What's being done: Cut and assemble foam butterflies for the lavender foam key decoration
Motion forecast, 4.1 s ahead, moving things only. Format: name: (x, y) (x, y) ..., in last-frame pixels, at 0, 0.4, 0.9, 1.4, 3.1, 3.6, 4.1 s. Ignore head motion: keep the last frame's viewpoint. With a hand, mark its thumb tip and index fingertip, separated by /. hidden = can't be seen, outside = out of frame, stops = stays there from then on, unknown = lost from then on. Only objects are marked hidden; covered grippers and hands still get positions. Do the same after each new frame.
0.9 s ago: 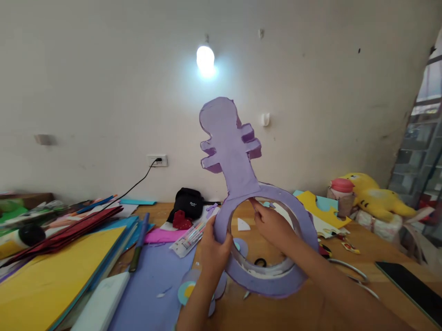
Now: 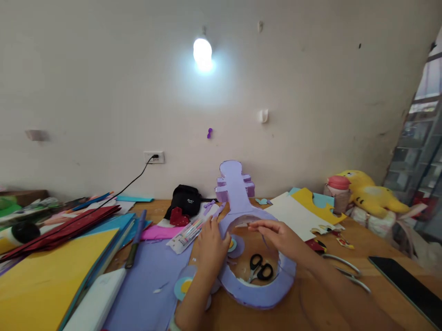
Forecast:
lavender foam key decoration: (242, 211) (243, 226) stops
black-handled scissors: (258, 270) (258, 270) (254, 273) (256, 270) hidden (281, 260) (281, 260)
left hand: (226, 232)/(222, 219) (261, 242)/(263, 246) (238, 233)/(242, 237) (234, 237)/(230, 228) (245, 245)/(249, 224) (259, 259)/(268, 240) (261, 259)/(268, 240)
right hand: (255, 228)/(247, 228) (251, 227)/(240, 222) (264, 272)/(249, 266) (258, 277)/(268, 275) unknown

